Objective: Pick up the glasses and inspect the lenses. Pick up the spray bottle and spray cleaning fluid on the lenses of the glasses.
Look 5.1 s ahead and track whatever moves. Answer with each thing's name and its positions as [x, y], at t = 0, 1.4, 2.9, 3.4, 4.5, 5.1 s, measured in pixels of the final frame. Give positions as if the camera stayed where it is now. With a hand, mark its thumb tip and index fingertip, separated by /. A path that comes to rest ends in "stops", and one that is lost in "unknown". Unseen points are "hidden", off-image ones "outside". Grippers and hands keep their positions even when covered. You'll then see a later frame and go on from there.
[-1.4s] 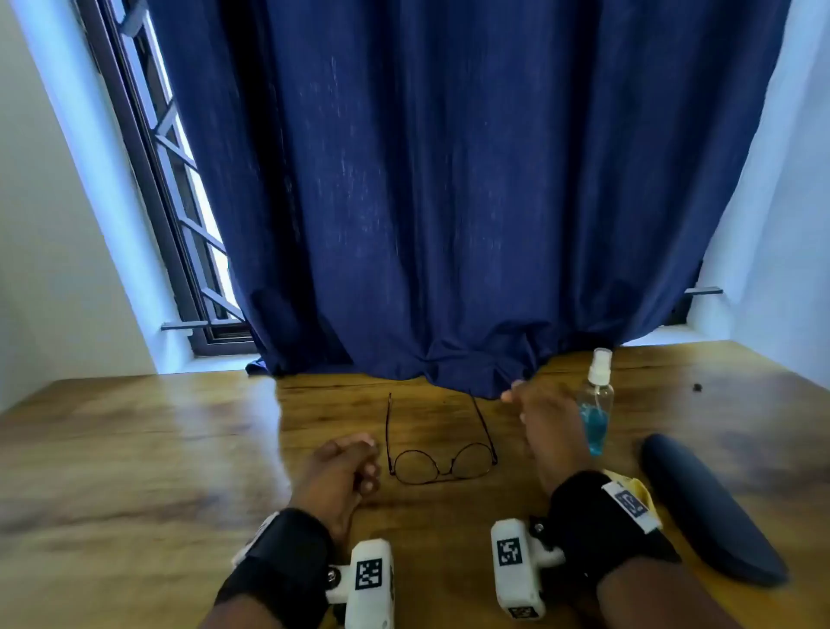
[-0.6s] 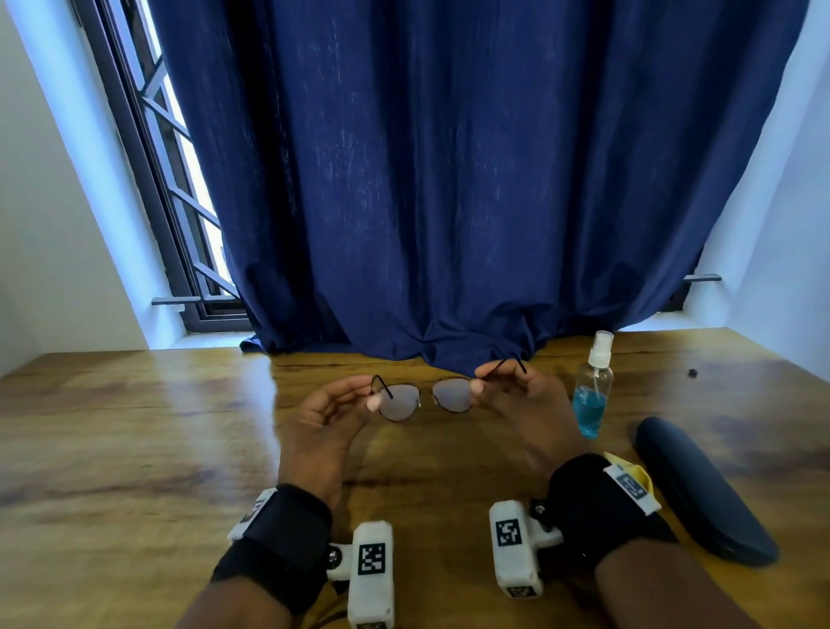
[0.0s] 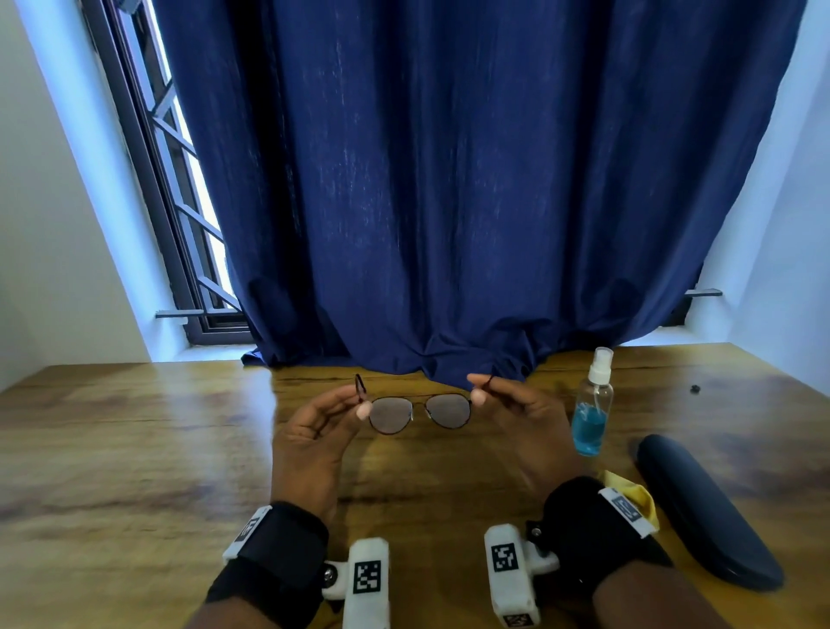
thin-framed eyeglasses: [419, 409] [407, 384] [418, 466] stops
spray bottle of blue fluid: [593, 406] [593, 406] [593, 406] [458, 419] [453, 433] [456, 430]
small clear bottle cap: [603, 355] [603, 355] [603, 355] [427, 352] [272, 409] hidden
left hand: [363, 413]/[353, 390] [340, 406]/[349, 391] [385, 359]/[410, 380] [401, 364]/[415, 349] [287, 410]/[283, 404] [289, 413]/[275, 403]
right hand: [477, 395]/[472, 375] [480, 381]/[465, 378] [555, 368]/[643, 343] [437, 399]/[445, 356] [433, 416]/[427, 374] [438, 410]/[429, 384]

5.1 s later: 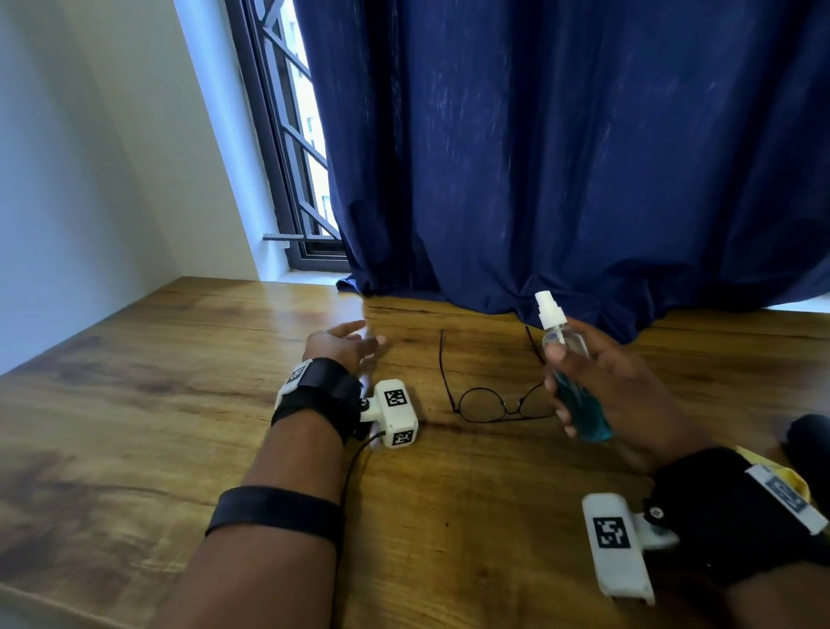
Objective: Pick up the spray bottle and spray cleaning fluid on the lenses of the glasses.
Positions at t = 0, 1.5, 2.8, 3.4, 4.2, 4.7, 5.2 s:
thin-framed eyeglasses: [511, 405] [522, 290] [505, 267] [475, 271] [562, 260] [572, 298] [571, 291]
spray bottle of blue fluid: [572, 371] [737, 315] [693, 294] [661, 314] [637, 350] [633, 329] [681, 311]
left hand: [383, 337]/[370, 326] [528, 301]/[528, 299] [512, 284]/[511, 265] [480, 275]/[461, 253] [545, 291]/[537, 266] [543, 321]/[560, 333] [540, 309]/[547, 321]
right hand: [549, 348]/[537, 321] [701, 285]/[698, 214] [637, 305]/[669, 229] [612, 321]/[623, 251] [586, 321]/[593, 303] [569, 335]/[591, 304] [625, 310]/[653, 242]

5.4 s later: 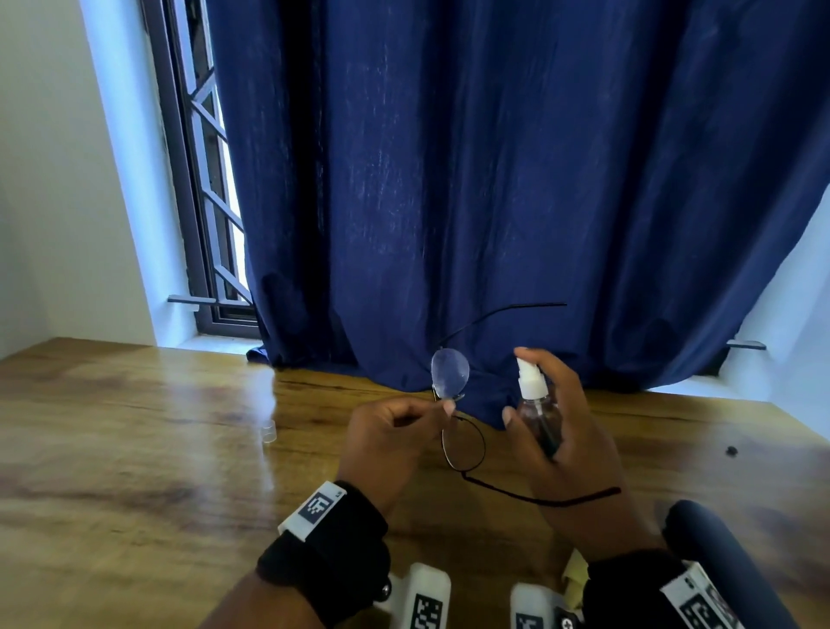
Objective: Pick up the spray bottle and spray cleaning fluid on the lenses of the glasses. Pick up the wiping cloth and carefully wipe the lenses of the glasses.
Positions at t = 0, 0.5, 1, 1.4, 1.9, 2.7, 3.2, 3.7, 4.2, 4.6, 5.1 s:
thin-framed eyeglasses: [455, 407] [376, 372] [382, 431] [392, 453] [410, 459] [410, 459] [410, 459] [410, 459] [418, 452] [393, 444] [444, 450]
spray bottle of blue fluid: [542, 423] [536, 425] [611, 414] [529, 431] [506, 444] [481, 489] [528, 468] [576, 437] [580, 445] [593, 399] [593, 399]
small clear bottle cap: [268, 432] [268, 432] [268, 432] [268, 432] [329, 426] [449, 415] [504, 385] [584, 382] [590, 391] stops
yellow wiping cloth: [576, 573] [576, 573] [576, 573] [576, 573] [576, 573] [576, 573] [576, 573] [576, 573] [576, 573] [576, 573] [621, 584]
left hand: [450, 402]/[455, 415] [385, 367]/[392, 378] [388, 413]/[388, 435] [400, 427]/[393, 451] [296, 412]/[271, 419] [445, 413]/[457, 400] [449, 405]/[457, 376] [378, 400]/[368, 430] [400, 415]/[389, 453] [381, 432]/[375, 453] [403, 423]/[400, 436]
right hand: [504, 411]/[515, 358] [507, 419]/[508, 367] [576, 389]/[620, 331] [496, 413]/[518, 346] [473, 424]/[493, 353] [430, 462]/[467, 376] [477, 424]/[495, 368] [545, 433]/[569, 402] [532, 438]/[600, 385] [583, 402]/[662, 367] [575, 537]/[612, 537]

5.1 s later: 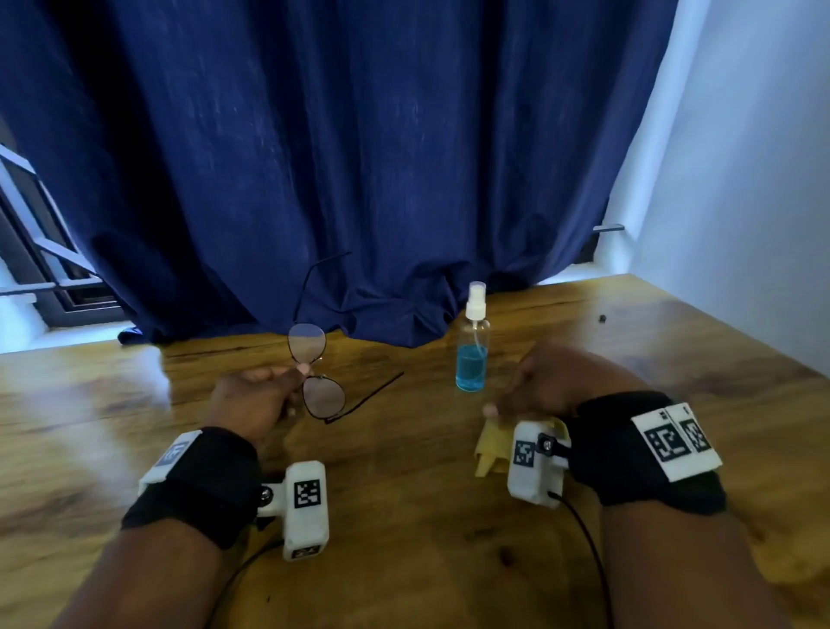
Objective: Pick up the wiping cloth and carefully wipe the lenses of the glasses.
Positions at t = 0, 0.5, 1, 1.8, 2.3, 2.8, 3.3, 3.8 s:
thin-framed eyeglasses: [315, 370] [312, 354] [341, 348] [344, 353] [364, 359] [374, 351] [337, 362] [339, 350]
yellow wiping cloth: [501, 441] [418, 363] [415, 339] [398, 364] [415, 360] [425, 364] [399, 372] [398, 342]
left hand: [308, 364]/[310, 378] [326, 356]/[335, 369] [370, 358]/[379, 371] [381, 362]/[389, 377] [390, 364]/[399, 377] [387, 365]/[397, 375] [376, 363]/[385, 376] [370, 355]/[382, 369]
right hand: [480, 419]/[511, 411] [434, 331]/[444, 343] [437, 310]/[436, 299] [404, 346]/[404, 335] [422, 328]/[421, 324] [415, 345]/[405, 337] [435, 306]/[441, 346] [434, 298]/[420, 306]

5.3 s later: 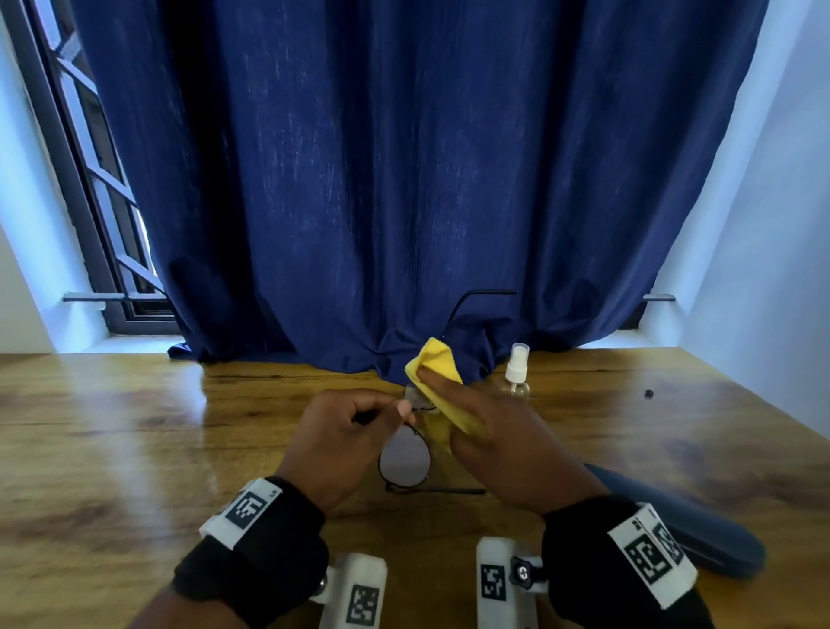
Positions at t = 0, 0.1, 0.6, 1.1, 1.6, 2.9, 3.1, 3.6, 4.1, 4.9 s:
thin-framed eyeglasses: [414, 420] [407, 416] [398, 413] [409, 422] [416, 422] [414, 423] [406, 421] [401, 420] [406, 426] [408, 425]
yellow wiping cloth: [441, 385] [448, 391] [442, 399] [446, 397] [444, 389] [434, 390] [439, 399] [434, 404] [441, 397] [428, 402]
left hand: [405, 403]/[417, 416] [398, 400]/[410, 417] [387, 398]/[401, 416] [401, 406]/[414, 419] [406, 406]/[421, 423] [405, 415]/[415, 418] [397, 412]/[408, 417] [392, 408]/[405, 414] [397, 412]/[413, 424] [397, 412]/[412, 423]
right hand: [446, 430]/[417, 361] [448, 431]/[425, 356] [452, 436]/[416, 369] [457, 429]/[420, 371] [447, 414]/[420, 371] [437, 434]/[409, 376] [446, 423]/[417, 383] [443, 435]/[409, 392] [450, 431]/[418, 374] [439, 435]/[406, 385]

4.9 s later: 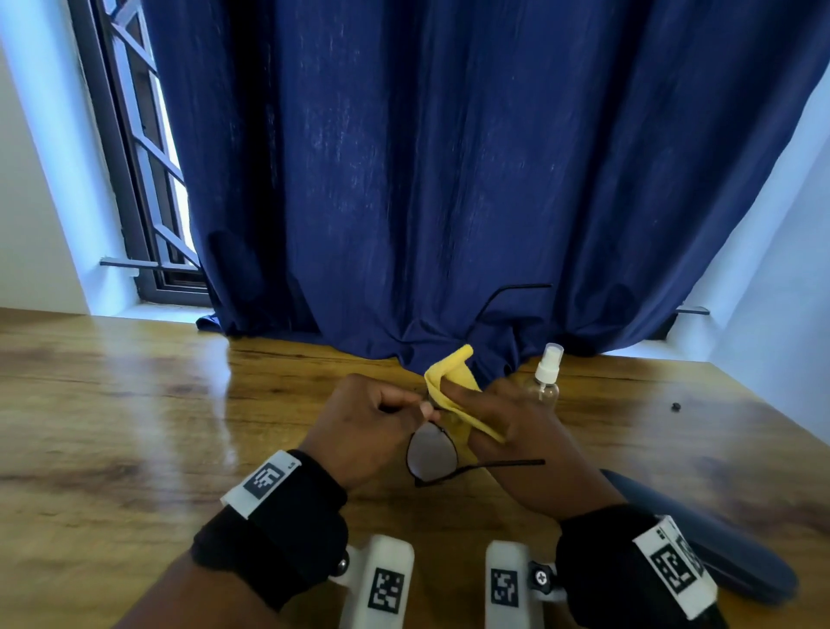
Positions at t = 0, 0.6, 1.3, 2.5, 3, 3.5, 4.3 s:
thin-framed eyeglasses: [436, 415] [439, 419] [439, 412] [437, 408] [446, 413] [447, 413] [458, 435]
yellow wiping cloth: [456, 394] [459, 391] [465, 398] [469, 399] [465, 402] [467, 394] [486, 417]
left hand: [426, 402]/[440, 414] [433, 407]/[448, 415] [431, 398]/[446, 409] [426, 396]/[441, 399] [438, 402]/[450, 404] [439, 401]/[455, 409] [454, 421]/[468, 431]
right hand: [464, 428]/[436, 375] [471, 422]/[440, 389] [466, 429]/[446, 372] [467, 416]/[454, 391] [463, 417]/[462, 404] [464, 410]/[466, 401] [474, 389]/[484, 393]

